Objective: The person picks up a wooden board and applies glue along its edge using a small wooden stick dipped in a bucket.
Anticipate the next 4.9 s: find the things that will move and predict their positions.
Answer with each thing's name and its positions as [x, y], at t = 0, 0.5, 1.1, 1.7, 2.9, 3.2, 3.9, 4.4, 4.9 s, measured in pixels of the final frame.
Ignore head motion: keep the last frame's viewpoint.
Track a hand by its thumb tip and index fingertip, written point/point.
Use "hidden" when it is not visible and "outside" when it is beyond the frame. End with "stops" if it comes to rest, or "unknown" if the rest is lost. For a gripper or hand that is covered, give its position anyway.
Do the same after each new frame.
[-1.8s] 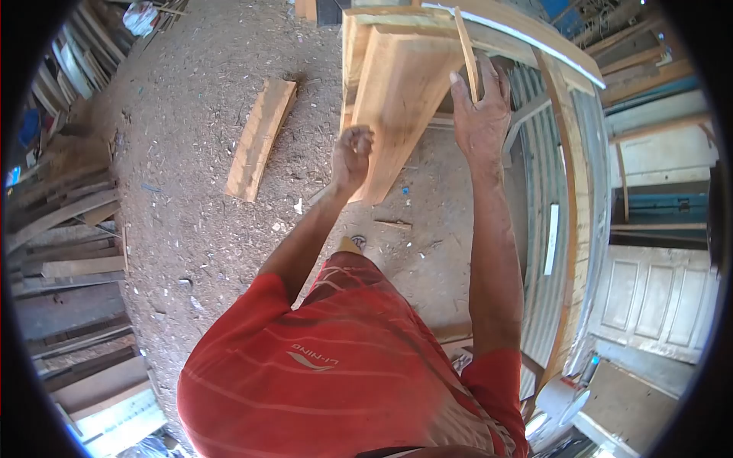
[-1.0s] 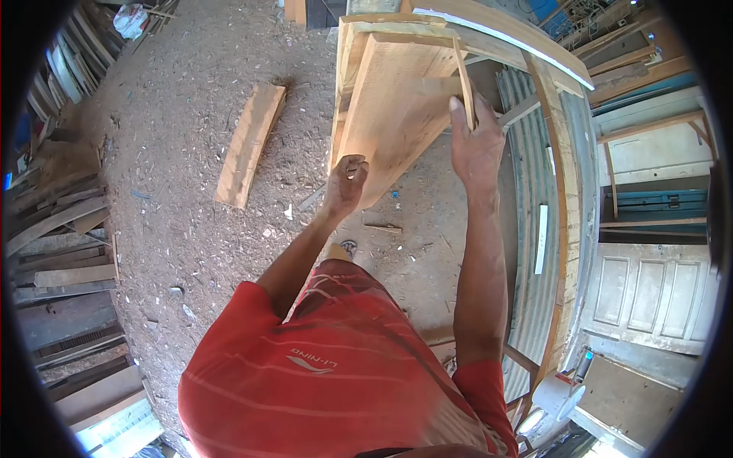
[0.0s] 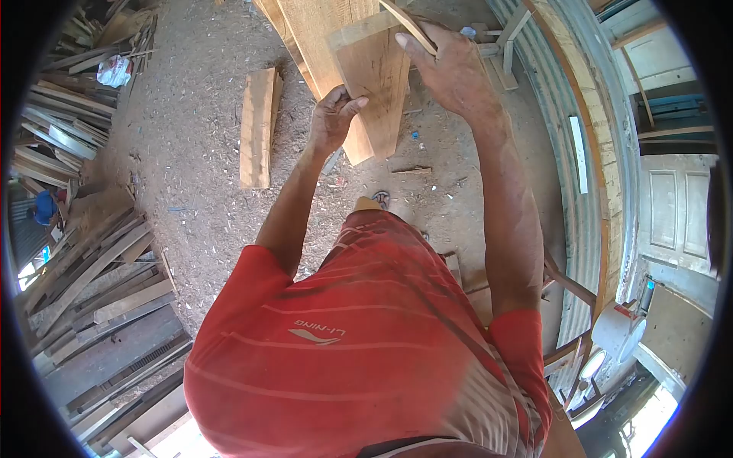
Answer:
long wooden board: [378, 82] [453, 165] [471, 222] [520, 53] [538, 85] [507, 102] [537, 86] [572, 62] [548, 43]
small wooden stick: [409, 25] [558, 158] [567, 256] [519, 188] [657, 134] [605, 120] [627, 79] [648, 87] [620, 59]
left hand: [365, 101]/[363, 86] [386, 160]/[382, 138] [437, 205]/[438, 175] [523, 155]/[509, 93] [419, 159]/[406, 166] [390, 176]/[387, 180] [493, 53]/[475, 75] [571, 58]/[548, 16] [522, 24]/outside
right hand: [403, 40]/[410, 28] [504, 160]/[525, 137] [531, 250]/[551, 220] [480, 192]/[492, 163] [662, 109]/[640, 92] [623, 96]/[601, 80] [621, 65]/[607, 60] [642, 75]/[636, 72] [613, 47]/[608, 49]

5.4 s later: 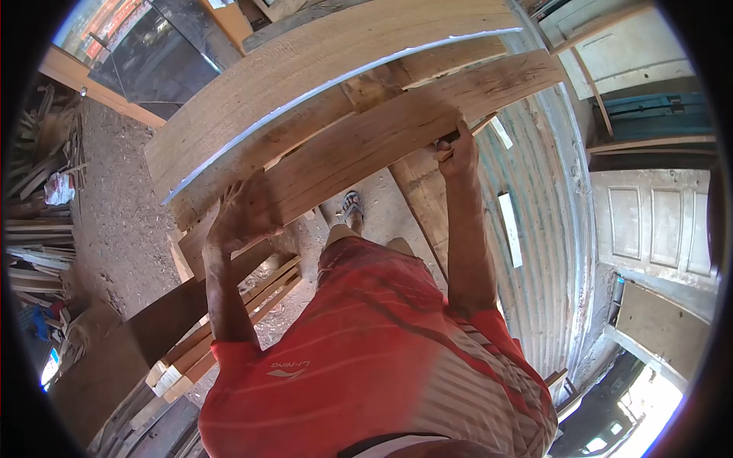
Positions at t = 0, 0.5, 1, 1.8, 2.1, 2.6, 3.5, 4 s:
long wooden board: [366, 143] [348, 130] [340, 130] [348, 114] [422, 151] [510, 281] [508, 368] [501, 375]
small wooden stick: [476, 128] [457, 118] [458, 115] [459, 107] [500, 154] [558, 299] [526, 393] [538, 380]
left hand: [274, 232]/[258, 170] [259, 215]/[246, 152] [267, 219]/[251, 158] [269, 203]/[244, 152] [314, 238]/[292, 197] [407, 290]/[399, 267] [436, 354]/[442, 336] [441, 349]/[454, 338]
right hand: [461, 117]/[450, 117] [444, 104]/[434, 105] [439, 98]/[437, 104] [438, 97]/[434, 102] [485, 141]/[477, 148] [562, 290]/[550, 279] [530, 389]/[520, 378] [523, 389]/[543, 385]

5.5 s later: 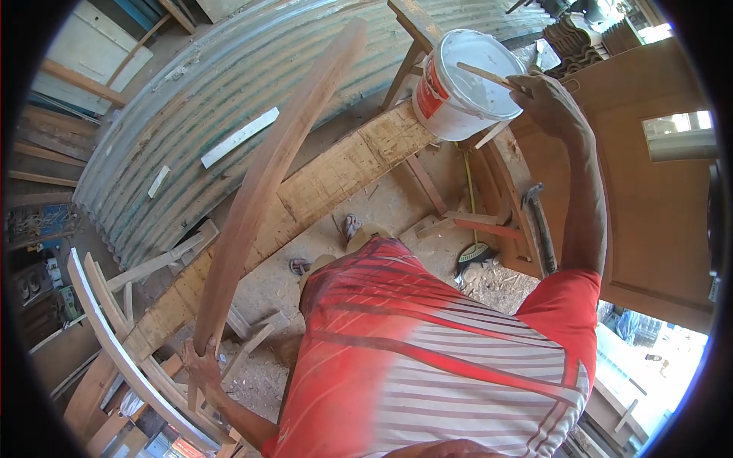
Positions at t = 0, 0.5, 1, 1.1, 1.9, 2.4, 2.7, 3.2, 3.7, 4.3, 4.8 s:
long wooden board: [261, 183] [256, 188] [255, 195] [257, 186] [248, 214] [247, 214] [239, 232] [229, 254] [224, 261] [219, 272] [230, 253]
small wooden stick: [487, 76] [483, 82] [478, 88] [494, 79] [511, 105] [508, 103] [482, 81] [285, 162] [268, 173] [264, 200] [278, 154]
left hand: [213, 339]/[191, 342] [219, 334]/[198, 339] [218, 335]/[197, 338] [218, 334]/[198, 335] [222, 325]/[200, 313] stops
right hand: [516, 92]/[514, 78] [470, 77]/[472, 77] [486, 87]/[495, 89] [515, 83]/[519, 89] [526, 121]/[529, 121] [512, 122]/[510, 122] [493, 120]/[483, 118] [302, 180]/[309, 173] [300, 191]/[284, 173] [289, 221]/[275, 202] [315, 173]/[296, 155]

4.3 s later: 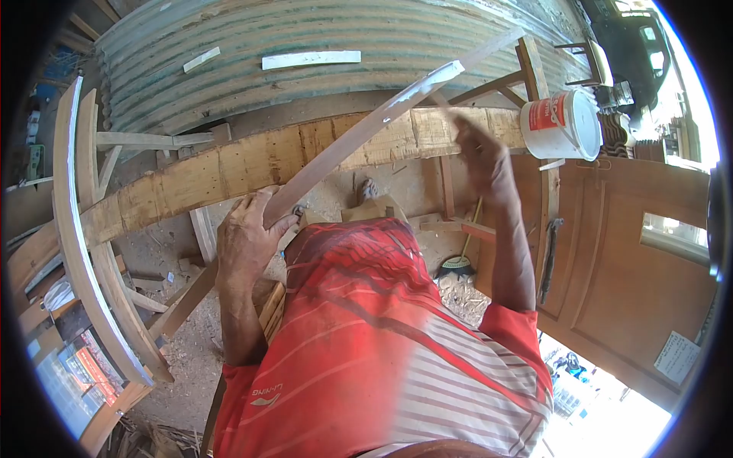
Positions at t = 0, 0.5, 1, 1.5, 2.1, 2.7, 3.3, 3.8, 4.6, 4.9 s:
long wooden board: [341, 149] [354, 138] [351, 141] [363, 130] [376, 116] [365, 128] [352, 135] [339, 129] [358, 124] [371, 122]
small wooden stick: [447, 109] [468, 85] [473, 81] [457, 96] [509, 54] [440, 96] [474, 85] [432, 76] [498, 38] [503, 70]
left hand: [294, 220]/[271, 189] [292, 214]/[272, 190] [295, 214]/[271, 192] [288, 216]/[264, 191] [288, 217]/[265, 196] [292, 216]/[268, 195] [280, 215]/[257, 193] [265, 202]/[246, 179] [274, 212]/[250, 191] [283, 220]/[260, 202]
right hand: [464, 138]/[456, 116] [490, 117]/[483, 95] [491, 119]/[487, 95] [488, 124]/[475, 99] [523, 78]/[518, 58] [462, 138]/[457, 109] [466, 110]/[464, 104] [427, 94]/[429, 94] [501, 57]/[502, 44] [512, 91]/[508, 71]

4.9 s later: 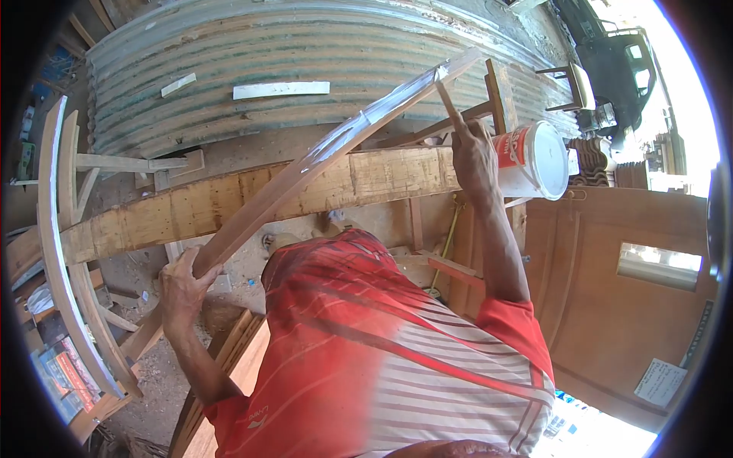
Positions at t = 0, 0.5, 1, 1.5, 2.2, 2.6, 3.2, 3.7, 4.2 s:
long wooden board: [304, 172] [308, 167] [315, 163] [298, 173] [303, 166] [301, 170] [295, 178] stops
small wooden stick: [450, 108] [445, 92] [454, 90] [457, 86] [472, 86] [420, 106] [383, 126] [387, 123] [416, 111]
left hand: [217, 268]/[199, 249] [221, 267]/[202, 246] [224, 264]/[205, 245] [194, 278]/[175, 261] stops
right hand: [459, 132]/[456, 109] [460, 124]/[457, 103] [468, 115]/[462, 95] [469, 113]/[465, 92] [480, 111]/[477, 90] [442, 134]/[439, 111] [408, 160]/[404, 133] [412, 158]/[408, 134] [435, 141]/[430, 116]

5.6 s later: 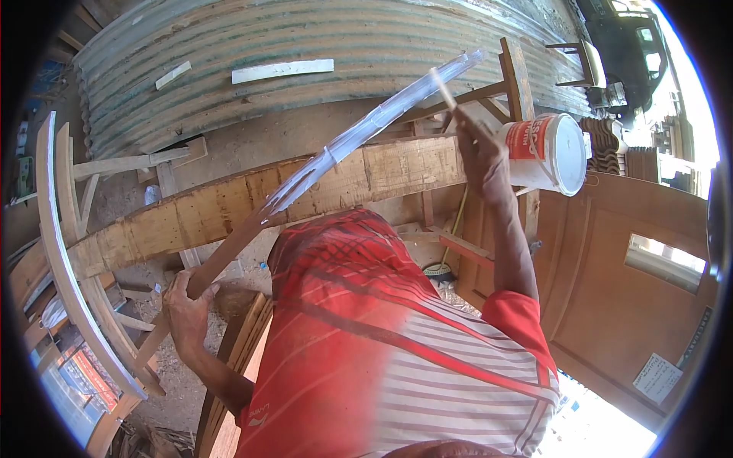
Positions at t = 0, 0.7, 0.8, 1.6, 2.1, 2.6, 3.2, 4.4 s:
long wooden board: [300, 183] [287, 195] [283, 196] [327, 144] [319, 140] [327, 131] [313, 155] [316, 158]
small wooden stick: [446, 92] [418, 114] [384, 130] [577, 152] [579, 160] [581, 167] [504, 82] [481, 85]
left hand: [212, 291]/[195, 273] [213, 291]/[196, 271] [213, 291]/[195, 271] [219, 278]/[199, 254] [225, 278]/[205, 263] [224, 276]/[202, 261] [225, 276]/[207, 258] [227, 276]/[208, 258]
right hand: [460, 132]/[460, 111] [431, 153]/[429, 131] [408, 171]/[402, 147] [583, 176]/[580, 169] [551, 156]/[548, 160] [592, 185]/[583, 186] [513, 106]/[513, 91] [492, 111]/[487, 92]

